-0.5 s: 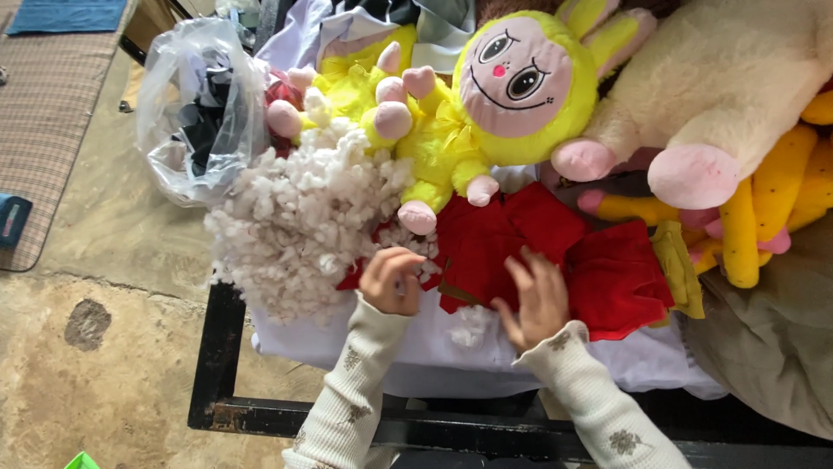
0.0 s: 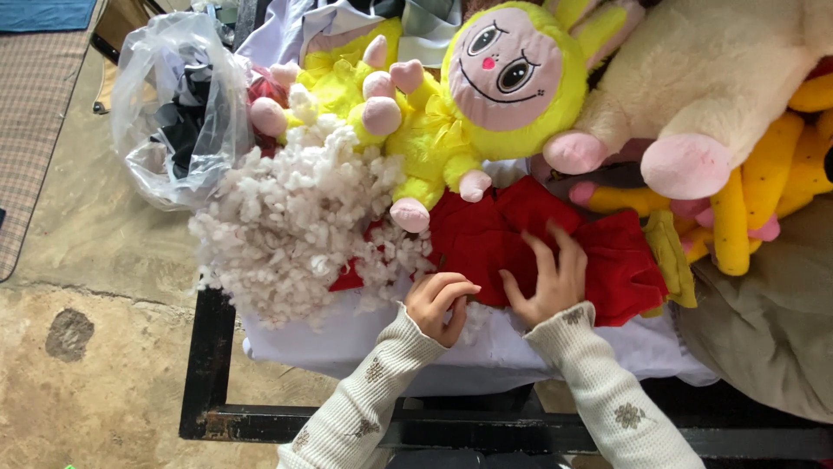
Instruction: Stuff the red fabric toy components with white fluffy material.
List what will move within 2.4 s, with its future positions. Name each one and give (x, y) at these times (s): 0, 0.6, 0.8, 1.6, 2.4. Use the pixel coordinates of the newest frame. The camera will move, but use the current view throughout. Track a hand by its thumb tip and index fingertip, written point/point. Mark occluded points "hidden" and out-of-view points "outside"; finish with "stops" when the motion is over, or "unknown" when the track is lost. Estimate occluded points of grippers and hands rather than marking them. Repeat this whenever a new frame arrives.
left hand: (461, 296)/(476, 289) (456, 287)/(467, 274) (460, 289)/(468, 271) (528, 326)/(526, 329) (489, 297)/(490, 283)
right hand: (505, 268)/(529, 233) (519, 281)/(536, 250) (520, 282)/(532, 254) (527, 279)/(533, 265) (508, 280)/(534, 290)

